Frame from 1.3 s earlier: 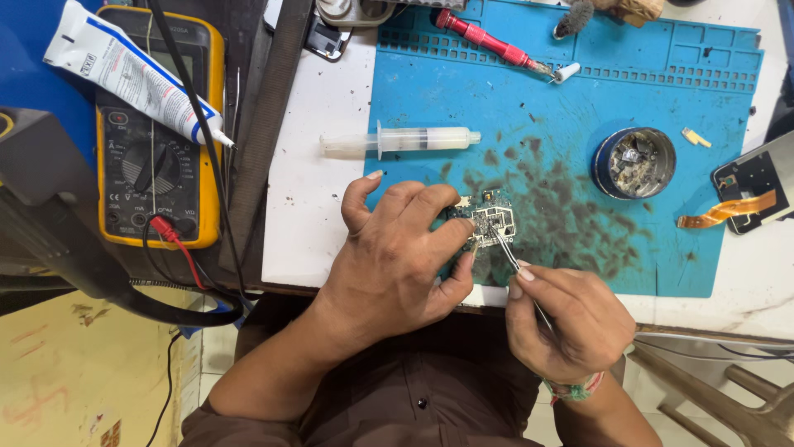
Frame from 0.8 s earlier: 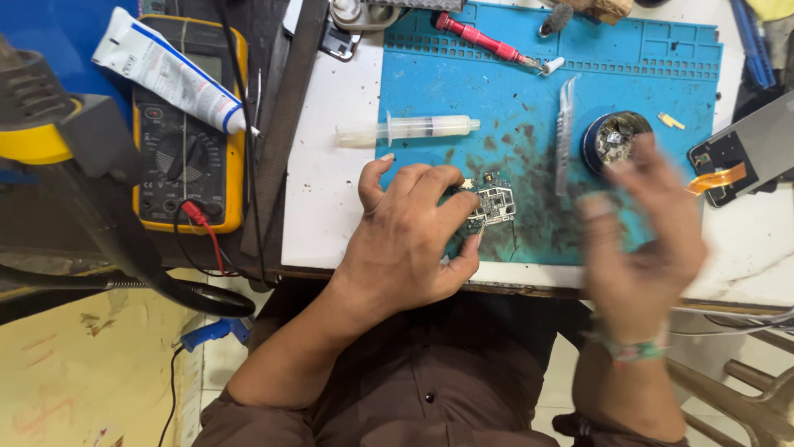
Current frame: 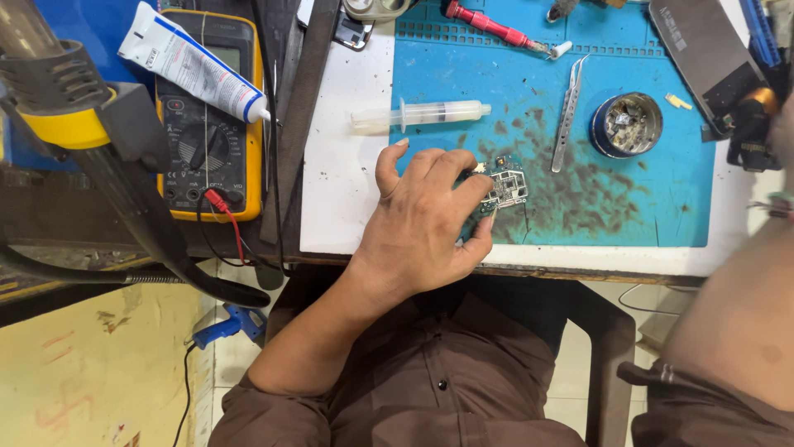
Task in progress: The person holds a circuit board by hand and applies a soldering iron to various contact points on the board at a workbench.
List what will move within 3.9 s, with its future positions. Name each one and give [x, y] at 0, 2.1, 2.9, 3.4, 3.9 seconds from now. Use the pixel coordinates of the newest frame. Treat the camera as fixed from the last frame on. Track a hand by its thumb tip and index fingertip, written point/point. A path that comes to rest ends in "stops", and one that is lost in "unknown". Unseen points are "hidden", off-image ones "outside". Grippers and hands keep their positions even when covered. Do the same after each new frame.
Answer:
soldering iron with dark handle: hidden hidden [603, 273] [581, 268] [577, 265]
left hand: [487, 227]/[486, 184] [487, 225]/[485, 188] [487, 229]/[488, 206] [486, 234]/[493, 210] [489, 231]/[492, 213]

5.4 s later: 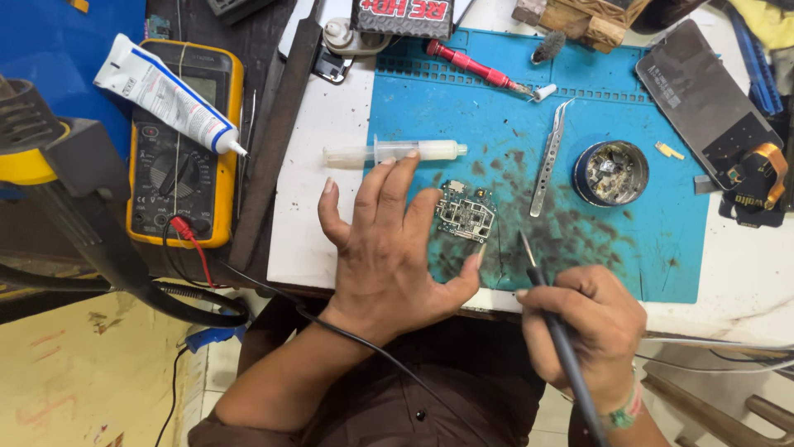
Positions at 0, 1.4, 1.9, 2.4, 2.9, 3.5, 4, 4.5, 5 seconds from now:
small circuit board: [465, 215] [477, 217] [477, 215] [478, 215] [478, 218] [477, 218] [474, 224] [475, 234] [467, 229]
soldering iron with dark handle: [558, 338] [555, 314] [550, 309] [551, 310] [550, 310] [549, 313] [572, 309] [638, 331] [579, 334]
left hand: [473, 259]/[433, 196] [463, 266]/[449, 238] [461, 261]/[449, 246] [460, 262]/[449, 249] [461, 262]/[450, 248] [460, 270]/[449, 233] [457, 277]/[447, 204] [466, 279]/[451, 214] [461, 264]/[445, 198]
right hand: [533, 303]/[532, 290] [525, 288]/[533, 279] [521, 284]/[530, 274] [520, 285]/[530, 274] [521, 285]/[529, 274] [524, 290]/[533, 278] [554, 294]/[566, 277] [653, 333]/[661, 312] [562, 299]/[564, 283]

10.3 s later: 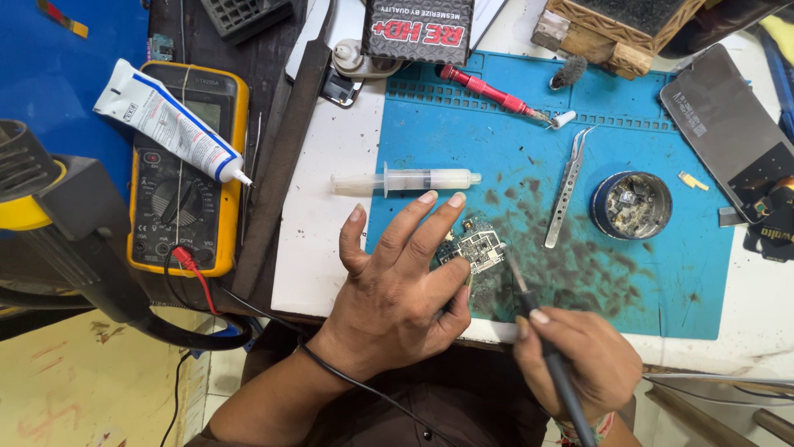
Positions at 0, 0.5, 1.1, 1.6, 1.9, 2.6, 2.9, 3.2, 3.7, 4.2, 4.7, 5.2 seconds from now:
right hand: [527, 317]/[545, 315] [521, 326]/[535, 327] stops

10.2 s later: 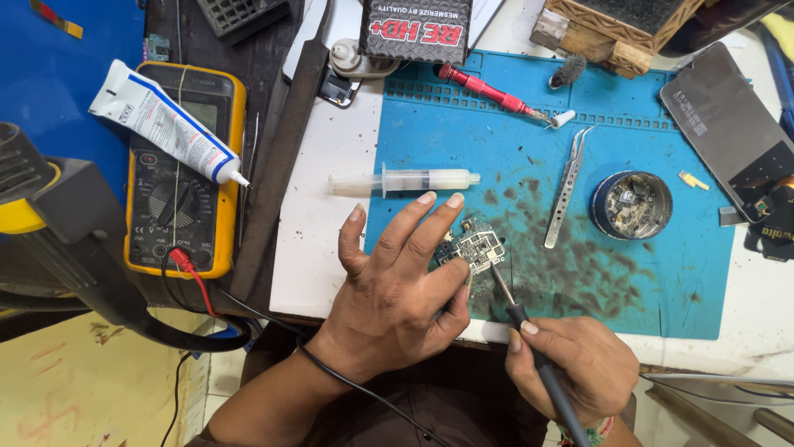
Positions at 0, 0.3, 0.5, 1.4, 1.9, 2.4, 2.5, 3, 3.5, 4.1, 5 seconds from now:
soldering iron with dark handle: [540, 356] [541, 356] [542, 357] [541, 356] [543, 358] [575, 371] [574, 373] [556, 374] [536, 354] stops
left hand: [468, 289]/[454, 279] [468, 289]/[456, 280] [468, 289]/[455, 279] [465, 287]/[452, 278] [467, 287]/[455, 276] [443, 421]/[442, 408] [415, 430]/[420, 405] [448, 305]/[441, 258] [456, 289]/[450, 231] stops
right hand: [518, 327]/[532, 324] [520, 327]/[533, 324] [519, 328]/[533, 325] [521, 327]/[534, 326] [523, 327]/[536, 327] [553, 330]/[571, 320] [552, 333]/[570, 322] [528, 336]/[547, 329] [516, 329]/[531, 326] stops

